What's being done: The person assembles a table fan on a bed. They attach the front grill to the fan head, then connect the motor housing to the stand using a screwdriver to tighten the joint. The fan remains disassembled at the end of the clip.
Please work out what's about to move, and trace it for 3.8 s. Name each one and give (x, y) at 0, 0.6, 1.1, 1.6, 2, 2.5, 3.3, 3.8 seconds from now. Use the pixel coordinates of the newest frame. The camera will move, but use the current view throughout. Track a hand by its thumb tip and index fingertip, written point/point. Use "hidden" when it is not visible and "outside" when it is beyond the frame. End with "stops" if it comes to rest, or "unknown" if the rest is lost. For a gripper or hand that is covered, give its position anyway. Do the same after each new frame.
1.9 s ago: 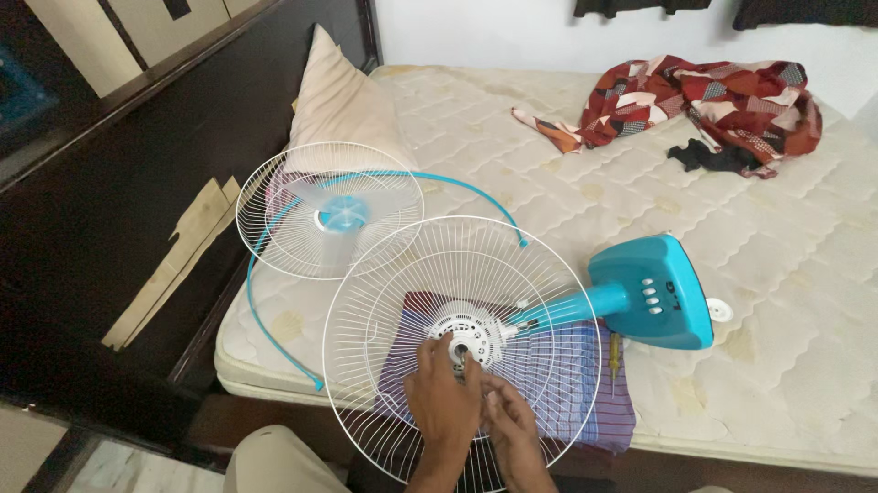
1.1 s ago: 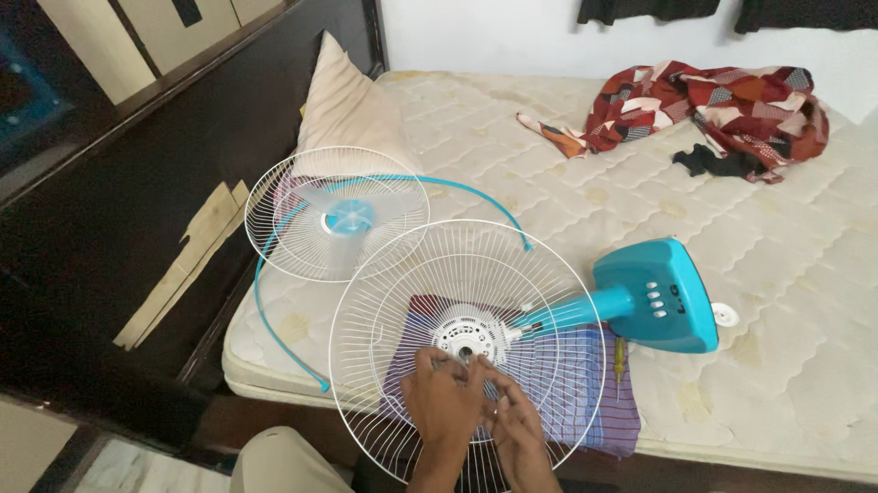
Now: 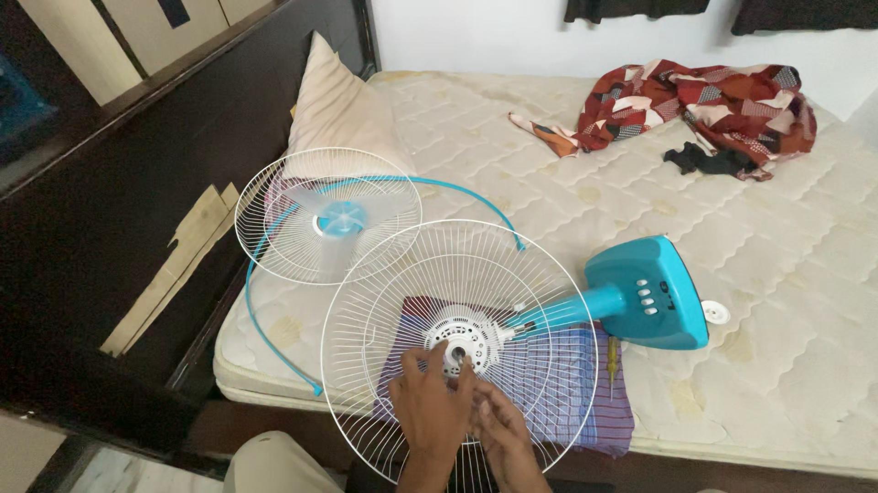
left hand: (469, 367)/(442, 345) (469, 364)/(439, 333) (475, 358)/(442, 335) (475, 364)/(442, 355) (471, 369)/(440, 339) (461, 378)/(445, 368) (443, 385)/(431, 335) (436, 396)/(426, 350)
right hand: (483, 406)/(466, 383) (499, 400)/(473, 380) (489, 399)/(470, 382) (489, 401)/(464, 380) (503, 396)/(476, 376) (504, 390)/(478, 375) (501, 399)/(473, 384) (515, 394)/(489, 378)

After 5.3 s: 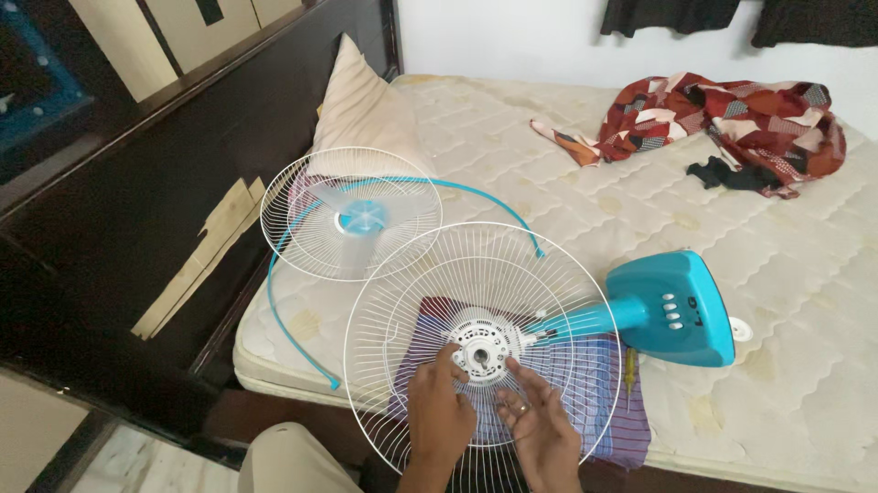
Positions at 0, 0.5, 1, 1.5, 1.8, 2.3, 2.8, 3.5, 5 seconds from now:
white plastic grille lock ring: (480, 359) (477, 359) (481, 358) (478, 359) (479, 361) (478, 357) (480, 360) (483, 358) (768, 358)
left hand: (459, 403)/(456, 349) (458, 396)/(455, 356) (465, 394)/(465, 337) (460, 393)/(459, 336) (461, 406)/(464, 357) (469, 400)/(459, 349) (482, 379)/(482, 368) (476, 365)/(471, 358) (764, 368)/(750, 338)
right hand: (559, 390)/(522, 373) (519, 396)/(489, 384) (547, 391)/(514, 375) (524, 403)/(493, 383) (542, 394)/(512, 375) (509, 401)/(488, 378) (503, 404)/(487, 376) (507, 406)/(486, 380) (772, 381)/(792, 364)

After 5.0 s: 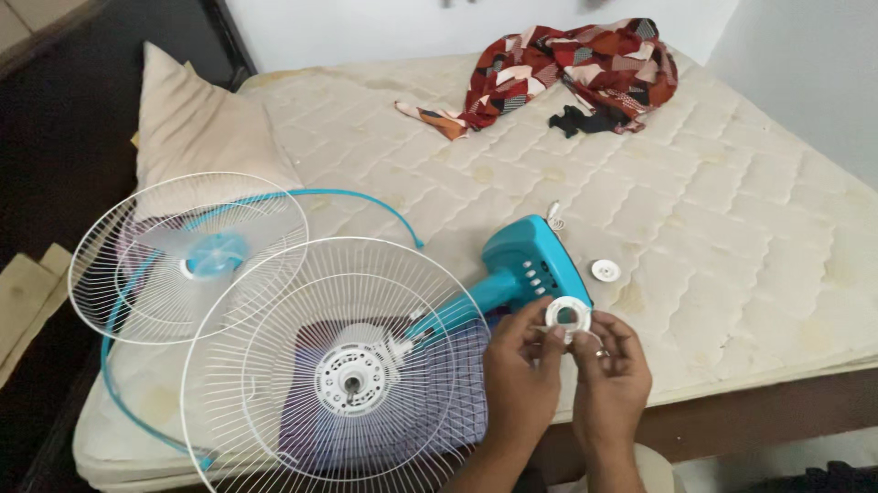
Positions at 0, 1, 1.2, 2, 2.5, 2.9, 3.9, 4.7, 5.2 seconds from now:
white wire rear fan grille: (346, 379) (346, 379) (346, 379) (346, 379) (346, 379) (346, 379) (333, 361) (345, 373) (348, 370)
teal fan stand with white motor: (473, 301) (473, 301) (473, 301) (473, 301) (473, 301) (473, 301) (450, 296) stops
white plastic grille lock ring: (568, 318) (619, 290) (616, 296) (586, 310) stops
left hand: (562, 331)/(549, 302) (644, 311)/(602, 290) (646, 311)/(601, 294) (544, 331)/(518, 287) (309, 386)/(291, 367) (339, 401)/(330, 386) (309, 338)/(308, 345) (325, 353)/(323, 354) (294, 345)/(297, 348)
right hand: (580, 337)/(597, 314) (624, 308)/(636, 297) (621, 315)/(634, 305) (573, 353)/(580, 333) (378, 407)/(386, 381) (373, 404)/(381, 379) (407, 402)/(415, 375) (433, 388)/(465, 349) (440, 394)/(460, 354)

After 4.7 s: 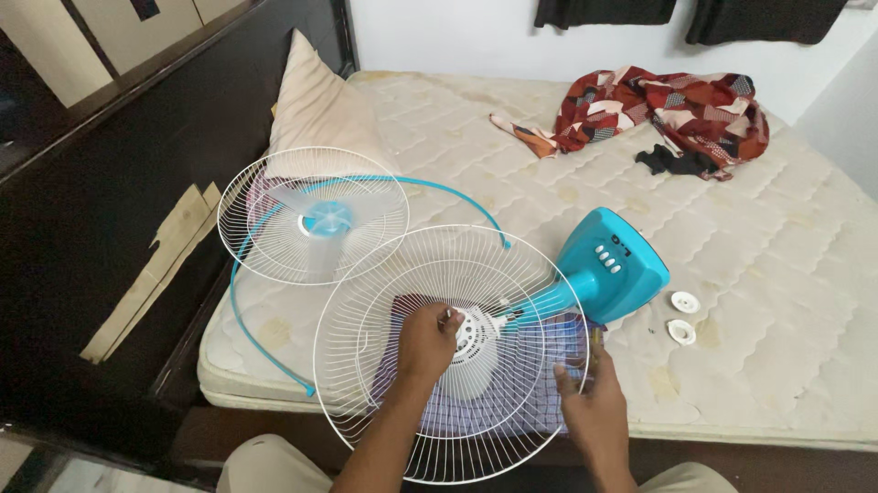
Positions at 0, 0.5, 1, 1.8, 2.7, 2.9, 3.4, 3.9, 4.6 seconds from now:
white wire rear fan grille: (451, 345) (453, 343) (457, 346) (456, 345) (456, 334) (453, 330) (407, 278) (354, 231) (303, 174)
left hand: (460, 317)/(456, 319) (439, 303)/(436, 307) (334, 302)/(327, 304) (308, 340)/(335, 343) (308, 335)/(337, 334) (304, 336)/(327, 331) (265, 337)/(276, 309) (251, 308)/(270, 306) (302, 247)/(267, 248)
right hand: (558, 365)/(589, 338) (563, 372)/(580, 343) (577, 366)/(584, 348) (581, 365)/(581, 353) (596, 352)/(592, 340) (600, 345)/(589, 336) (539, 335)/(566, 297) (461, 268)/(494, 243) (448, 328)/(435, 306)

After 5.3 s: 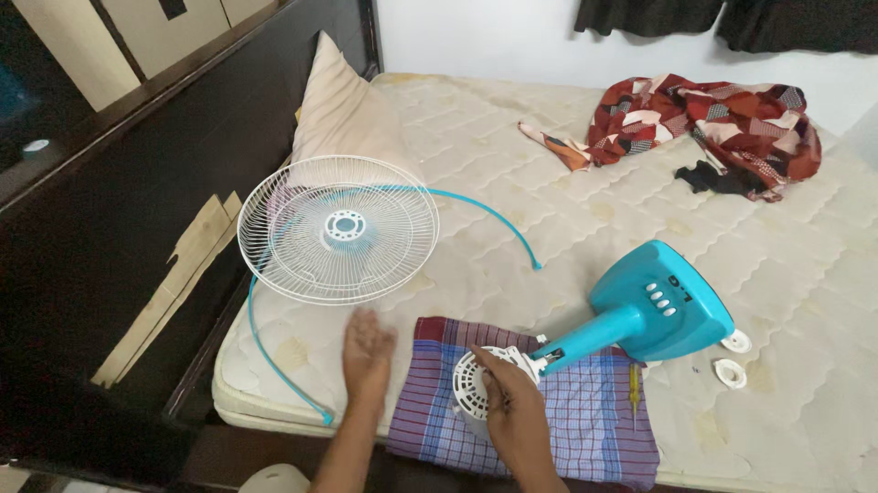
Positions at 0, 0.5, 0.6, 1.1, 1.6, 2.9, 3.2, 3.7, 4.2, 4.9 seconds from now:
teal fan stand with white motor: (601, 330) (597, 334) (597, 333) (599, 334) (585, 322) (558, 360) (567, 358) (562, 357) (562, 366) (565, 359)
small white wing knob: (542, 338) (542, 338) (542, 338) (540, 339) (520, 318) (506, 368) (513, 365) (504, 372) (508, 381) (514, 373)
left hand: (393, 337)/(359, 312) (541, 435)/(445, 380) (545, 428)/(455, 379) (532, 398)/(472, 367) (507, 376)/(440, 336) (423, 416)/(410, 384) (460, 393)/(443, 368) (513, 365)/(506, 346) (513, 375)/(509, 347) (514, 387)/(514, 343)
right hand: (485, 380)/(478, 350) (629, 346)/(669, 332) (660, 339)/(738, 335) (681, 329)/(725, 318) (688, 332)/(722, 330) (637, 390)/(697, 373) (624, 380)/(632, 372) (531, 374)/(528, 353) (523, 374)/(511, 345) (524, 376)/(519, 341)

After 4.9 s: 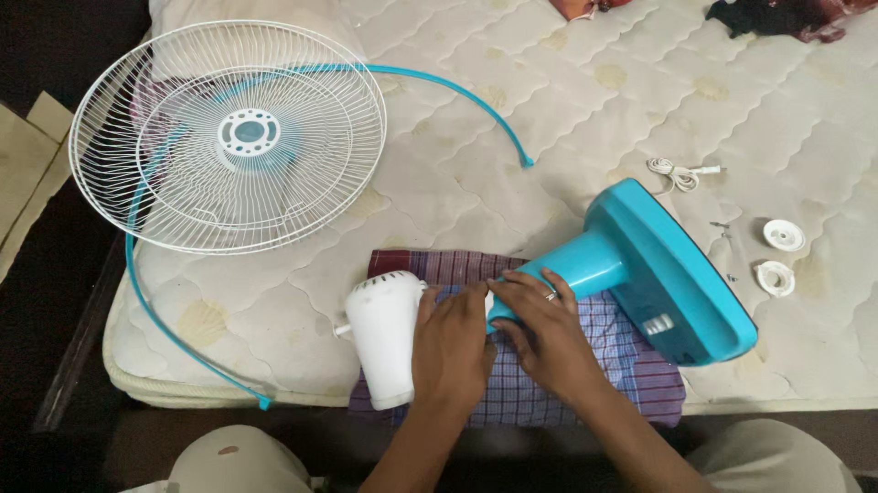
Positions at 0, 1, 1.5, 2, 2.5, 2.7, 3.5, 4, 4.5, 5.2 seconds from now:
left hand: (485, 342)/(484, 285) (486, 322)/(479, 296) (481, 326)/(481, 301) (481, 326)/(483, 302) (487, 324)/(482, 302) (491, 322)/(482, 301) (486, 321)/(485, 310) (483, 325)/(484, 311) (484, 325)/(488, 296) (472, 324)/(499, 307)
right hand: (498, 327)/(490, 283) (501, 319)/(486, 285) (503, 321)/(486, 288) (503, 320)/(487, 289) (503, 325)/(487, 290) (501, 334)/(486, 290) (495, 341)/(488, 292) (497, 338)/(491, 291) (491, 344)/(494, 288) (483, 343)/(504, 282)

